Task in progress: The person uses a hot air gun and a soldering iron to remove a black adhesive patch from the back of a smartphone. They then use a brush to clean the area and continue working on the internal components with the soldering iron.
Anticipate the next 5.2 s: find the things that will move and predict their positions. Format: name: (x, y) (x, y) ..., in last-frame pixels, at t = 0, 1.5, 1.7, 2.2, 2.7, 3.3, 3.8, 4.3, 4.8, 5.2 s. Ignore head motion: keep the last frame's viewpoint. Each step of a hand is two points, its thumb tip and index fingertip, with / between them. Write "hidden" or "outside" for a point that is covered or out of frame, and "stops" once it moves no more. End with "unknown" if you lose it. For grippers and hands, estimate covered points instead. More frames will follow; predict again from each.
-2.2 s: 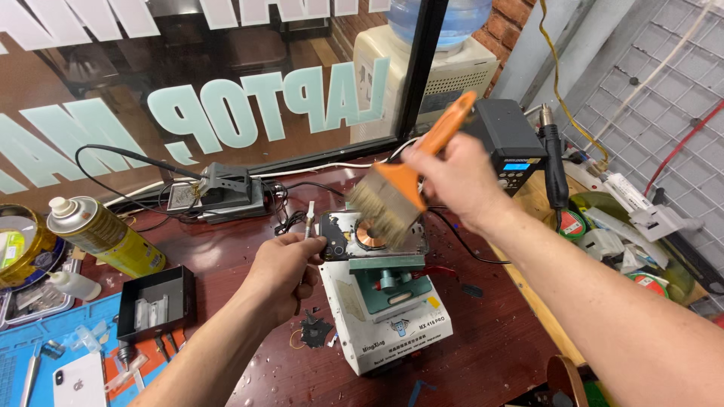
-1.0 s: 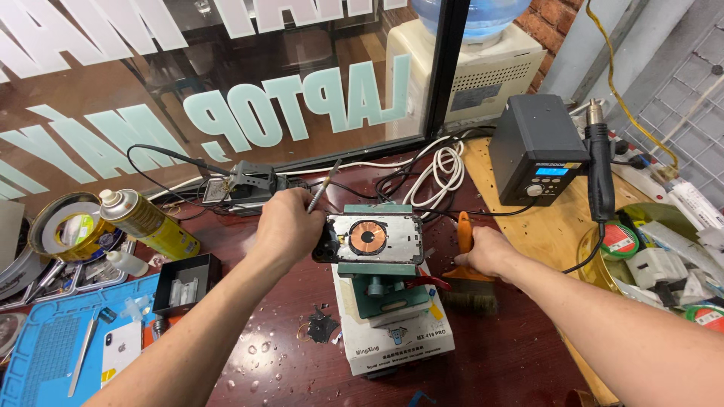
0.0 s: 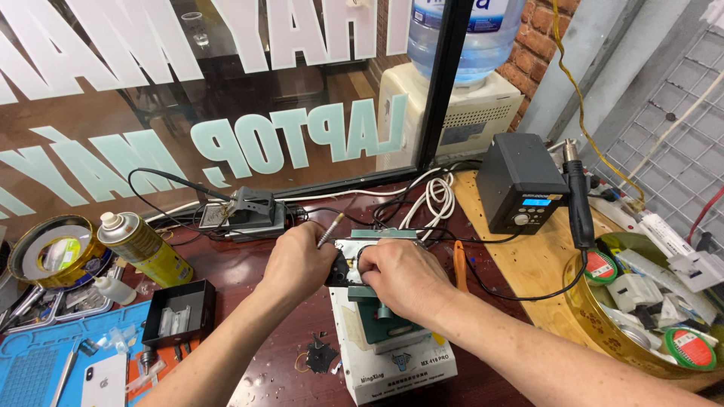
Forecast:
slim metal blade tool: (328, 232) (356, 247) (356, 249) (356, 249) (355, 247) (323, 247) (307, 257) (301, 210) (319, 263) (323, 238)
smartphone with exposed copper coil: (353, 262) (353, 262) (353, 262) (353, 262) (353, 262) (353, 262) (373, 261) (377, 256) (383, 255) (391, 256)
green rotating phone clamp: (376, 305) (376, 305) (376, 305) (376, 305) (376, 305) (376, 305) (385, 298) (387, 300) (390, 300) (391, 294)
left hand: (327, 249)/(321, 244) (355, 270)/(358, 263) (356, 269)/(358, 261) (365, 271)/(361, 262) (361, 269)/(360, 263) (344, 263)/(329, 258) (328, 276)/(321, 272) (325, 224)/(320, 225) (338, 279)/(333, 281) (344, 251)/(336, 254)
right hand: (367, 277)/(368, 275) (371, 278)/(375, 276) (372, 278)/(372, 274) (374, 280)/(375, 273) (409, 246)/(413, 246) (440, 299)/(446, 296) (438, 232)/(434, 236) (414, 276)/(428, 279) (418, 239)/(433, 250) (462, 270)/(471, 286)

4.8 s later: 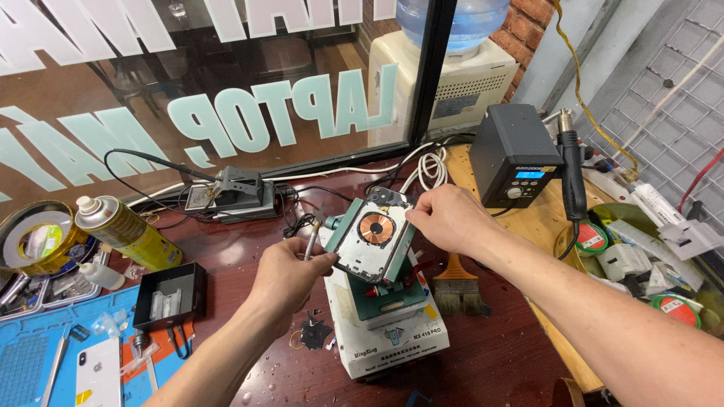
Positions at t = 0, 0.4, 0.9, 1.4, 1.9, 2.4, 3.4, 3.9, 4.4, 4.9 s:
slim metal blade tool: (311, 242) (314, 218) (324, 212) (365, 191) (476, 204) (567, 197) (417, 139) (480, 208) (442, 278) (443, 275)
black hot air gun: (571, 168) (571, 168) (571, 168) (571, 168) (571, 168) (556, 169) (389, 167) (302, 118) (333, 142) (334, 144)
left hand: (331, 258)/(326, 260) (336, 229)/(329, 233) (343, 231)/(336, 222) (371, 174)/(385, 182) (458, 187)/(470, 199) (455, 199)/(455, 206) (363, 184)/(362, 150) (326, 114)/(323, 133) (368, 161)/(361, 160) (372, 165)/(363, 162)
right hand: (410, 215)/(425, 226) (455, 245)/(463, 261) (427, 280)/(454, 286) (449, 210)/(458, 232) (481, 208)/(470, 206) (540, 209)/(555, 212) (420, 191)/(420, 159) (476, 211)/(465, 213) (452, 295)/(443, 276) (456, 293)/(444, 274)

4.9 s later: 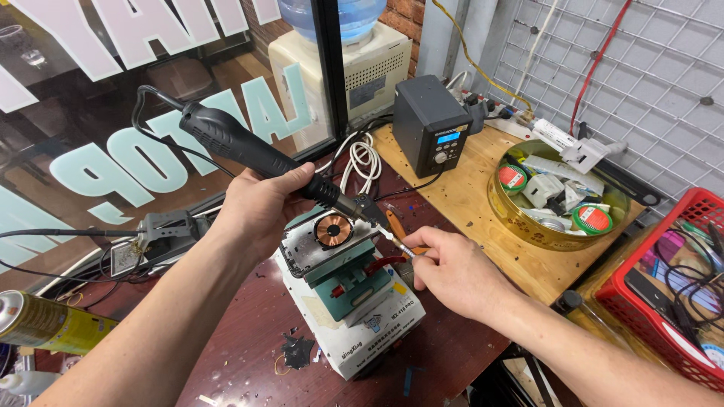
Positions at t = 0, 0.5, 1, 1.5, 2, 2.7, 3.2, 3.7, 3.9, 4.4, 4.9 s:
slim metal blade tool: (406, 250) (406, 243) (409, 242) (399, 239) (422, 231) (396, 248) (387, 241) (382, 249) (385, 244) (384, 246) (403, 252)
black hot air gun: (260, 156) (269, 158) (268, 159) (265, 155) (256, 158) (247, 152) (251, 149) (260, 149) (261, 145) (262, 140) (259, 134)
left hand: (307, 167)/(297, 167) (316, 169)/(305, 169) (314, 171)/(304, 171) (308, 168)/(299, 170) (302, 168)/(292, 170) (296, 162)/(283, 164) (301, 163)/(289, 166) (311, 165)/(298, 164) (315, 162)/(299, 162) stops
right hand: (422, 262)/(406, 249) (425, 255)/(408, 243) (428, 250)/(407, 240) (410, 242)/(395, 233) (427, 238)/(415, 231) (402, 252)/(393, 240) (394, 250)/(387, 249) (386, 258)/(382, 249) (386, 253)/(382, 245) (382, 252)/(384, 249) (394, 244)/(393, 245)

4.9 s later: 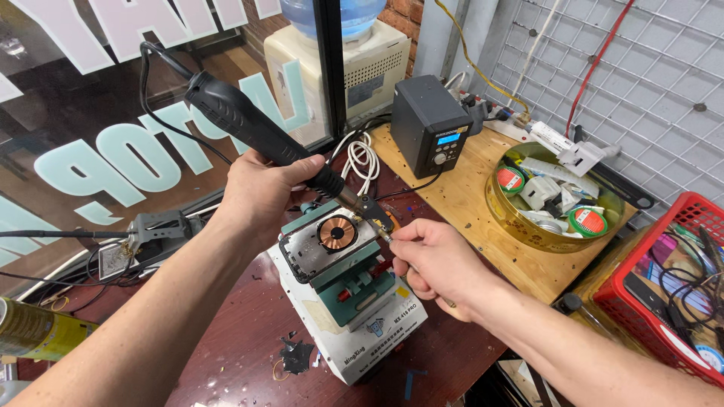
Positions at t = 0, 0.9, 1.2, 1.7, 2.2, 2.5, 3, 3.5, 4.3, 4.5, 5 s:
slim metal blade tool: (403, 254) (390, 243) (384, 245) (389, 241) (392, 241) (384, 248) (380, 242) (413, 257) (410, 252) (406, 258) (438, 243)
black hot air gun: (260, 135) (261, 137) (264, 136) (260, 134) (255, 134) (254, 138) (246, 144) (250, 149) (262, 152) (267, 150) (208, 141)
left hand: (319, 161)/(303, 160) (320, 164)/(305, 166) (320, 165)/(307, 162) (317, 164)/(302, 162) (314, 160)/(300, 160) (312, 162)/(297, 162) (303, 160)/(289, 167) (304, 164)/(290, 169) (317, 167)/(306, 171) (322, 168)/(314, 172) (261, 161)/(254, 165)
right hand: (394, 246)/(393, 247) (391, 247)/(392, 251) (387, 249)/(388, 253) (392, 248)/(391, 249) (394, 247)/(394, 250) (388, 255)/(388, 257) (386, 247)/(385, 252) (398, 235)/(396, 239) (412, 264)/(410, 252) (409, 270)/(405, 258) (408, 254)/(412, 257)

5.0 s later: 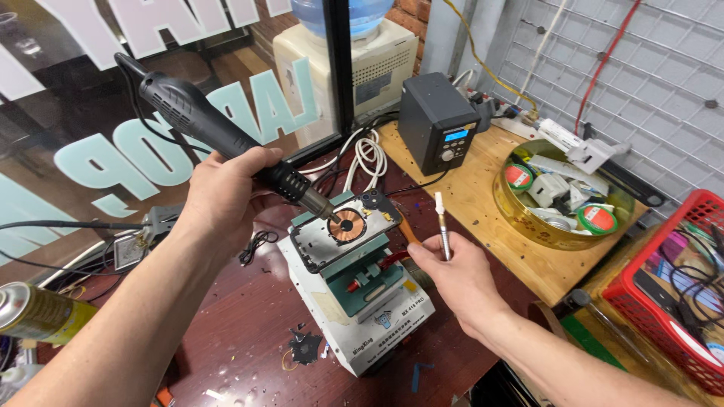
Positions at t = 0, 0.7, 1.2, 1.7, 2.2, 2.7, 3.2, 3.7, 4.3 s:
slim metal blade tool: (445, 239) (413, 192) (403, 231) (404, 249) (396, 211) (390, 216) (384, 218) stops
black hot air gun: (221, 136) (209, 161) (188, 171) (224, 143) (238, 140) (249, 145) (248, 144) (248, 145) (239, 144)
left hand: (272, 155)/(265, 160) (259, 174)/(252, 174) (250, 179)/(238, 190) (281, 153)/(271, 158) (298, 150)/(291, 161) (308, 149)/(298, 152) (307, 152)/(298, 157) (306, 152)/(294, 156) (298, 151)/(290, 159)
right hand: (415, 249)/(418, 252) (396, 206)/(393, 208) (390, 243)/(395, 242) (395, 263)/(418, 259) (402, 219)/(395, 209) (397, 219)/(387, 212) (389, 221)/(382, 216) (384, 226)/(379, 220) (389, 224)/(383, 223)

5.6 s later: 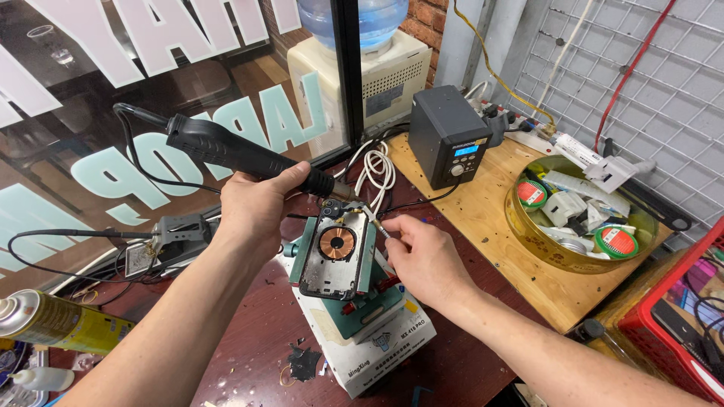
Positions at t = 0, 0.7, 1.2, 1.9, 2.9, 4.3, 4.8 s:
slim metal blade tool: (386, 235) (387, 228) (384, 226) (377, 223) (383, 233) (394, 233) (390, 235)
black hot air gun: (247, 157) (244, 158) (244, 159) (252, 156) (260, 154) stops
left hand: (303, 165)/(295, 167) (301, 167)/(293, 169) (302, 167)/(294, 169) (310, 168)/(300, 170) (318, 164)/(307, 165) stops
right hand: (390, 241)/(384, 229) (392, 235)/(385, 228) (391, 231)/(384, 224) (384, 228)/(378, 224) (390, 237)/(384, 228) (400, 234)/(393, 225) (395, 242)/(389, 231)

